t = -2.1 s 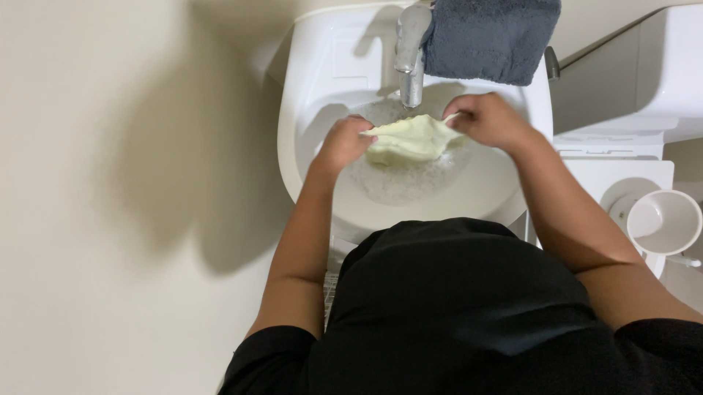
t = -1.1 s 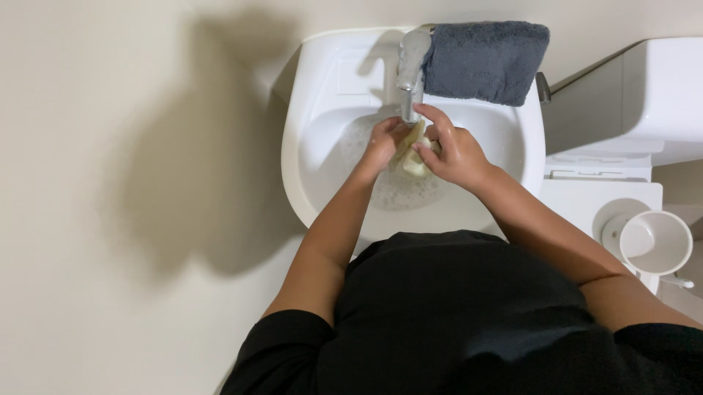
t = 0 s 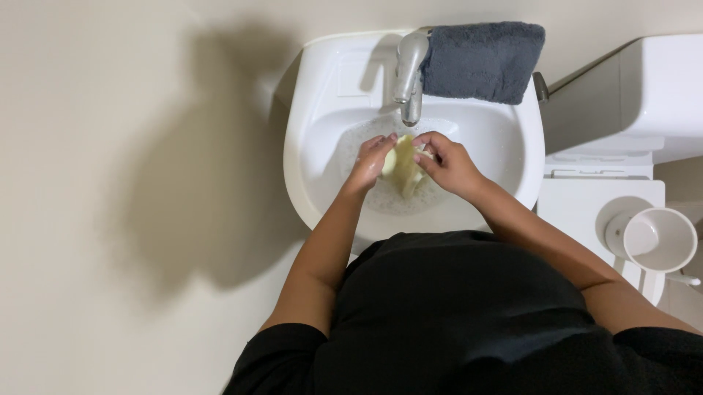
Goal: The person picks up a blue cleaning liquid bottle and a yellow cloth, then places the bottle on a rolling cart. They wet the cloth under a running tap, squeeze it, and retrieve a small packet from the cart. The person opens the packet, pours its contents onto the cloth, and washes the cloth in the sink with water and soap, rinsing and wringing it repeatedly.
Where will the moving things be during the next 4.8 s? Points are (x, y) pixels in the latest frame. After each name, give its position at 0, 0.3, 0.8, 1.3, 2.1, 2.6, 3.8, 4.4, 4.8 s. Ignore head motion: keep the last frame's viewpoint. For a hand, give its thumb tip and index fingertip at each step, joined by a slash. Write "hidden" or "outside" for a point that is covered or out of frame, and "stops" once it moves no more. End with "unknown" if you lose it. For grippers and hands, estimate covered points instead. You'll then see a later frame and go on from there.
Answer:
pale yellow cloth: (405, 165) (416, 162) (420, 151) (414, 163) (426, 181) (425, 154) (414, 151) (403, 121) (395, 113)
left hand: (396, 134)/(396, 142) (422, 135)/(419, 154) (418, 112)/(430, 115) (428, 97)/(429, 141) (439, 111)/(429, 142) (426, 97)/(414, 131) (407, 87)/(418, 120) (421, 105)/(423, 135) (410, 94)/(414, 136)
right hand: (416, 160)/(415, 144) (411, 175)/(417, 142) (413, 166)/(413, 147) (404, 173)/(401, 155) (394, 177)/(391, 157) (396, 175)/(391, 155) (395, 169)/(394, 161) (400, 170)/(396, 156) (400, 177)/(393, 159)

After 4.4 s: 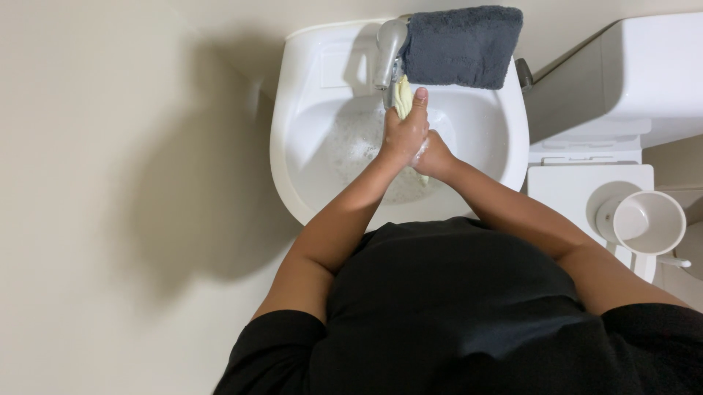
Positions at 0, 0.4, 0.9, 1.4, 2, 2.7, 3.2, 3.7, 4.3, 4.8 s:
pale yellow cloth: (404, 106) (395, 97) (404, 105) (405, 99) (400, 93) (395, 91) (405, 110) (424, 121) (423, 110) (420, 122)
left hand: (421, 88)/(424, 120) (408, 75)/(413, 118) (440, 110)/(435, 128) (430, 99)/(429, 130) (435, 96)/(420, 111) (429, 86)/(424, 123) (431, 112)/(421, 107) (426, 139)/(421, 120) (422, 137)/(415, 120) (416, 137)/(415, 118)
right hand: (403, 158)/(399, 144) (402, 164)/(395, 147) (405, 154)/(404, 126) (398, 161)/(397, 140) (396, 161)/(397, 149) (401, 151)/(403, 151) (426, 144)/(418, 129) (436, 138)/(441, 133) (422, 152)/(436, 140) (436, 130)/(435, 128)

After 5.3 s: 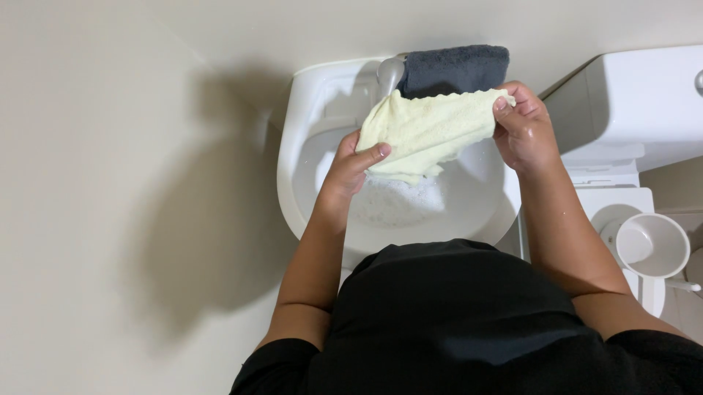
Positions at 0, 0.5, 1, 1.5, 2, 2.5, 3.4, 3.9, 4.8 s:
pale yellow cloth: (426, 129) (433, 134) (430, 151) (436, 130) (434, 148) (439, 142) (454, 142) (440, 126) (429, 137)
left hand: (389, 149)/(385, 135) (348, 161)/(355, 142) (374, 142)/(378, 139) (390, 127)/(380, 120) (416, 132)/(409, 114) (427, 140)/(426, 122) (430, 165)/(423, 158) (416, 145)/(419, 131) (411, 135)/(412, 107)
right hand: (499, 97)/(494, 99) (518, 87)/(518, 87) (500, 104)/(494, 104) (485, 94)/(486, 86) (448, 131)/(443, 113) (473, 103)/(492, 93) (466, 116)/(470, 120) (483, 77)/(500, 65) (463, 156)/(439, 137)

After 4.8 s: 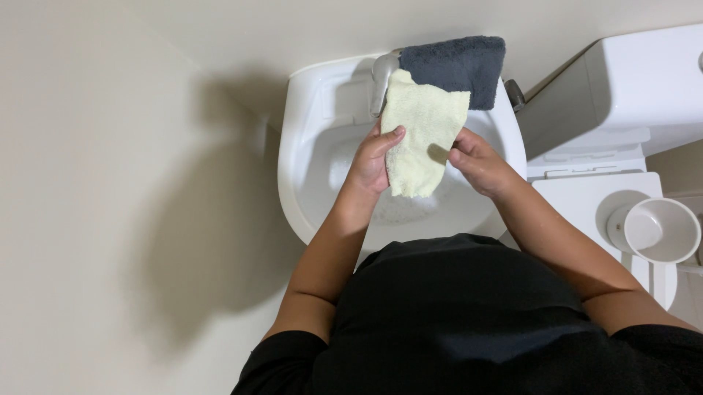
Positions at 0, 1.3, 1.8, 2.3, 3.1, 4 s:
pale yellow cloth: (421, 134) (420, 125) (425, 121) (429, 141) (424, 138) (420, 169)
left hand: (403, 133)/(403, 105) (406, 133)/(399, 100) (400, 145)/(400, 124) (396, 116)/(398, 104) (409, 130)/(397, 146) (412, 140)/(415, 130)
right hand: (454, 152)/(431, 134) (452, 135)/(434, 133) (448, 141)/(449, 115) (450, 117)/(452, 120) (479, 131)/(444, 103) (431, 149)/(430, 143)

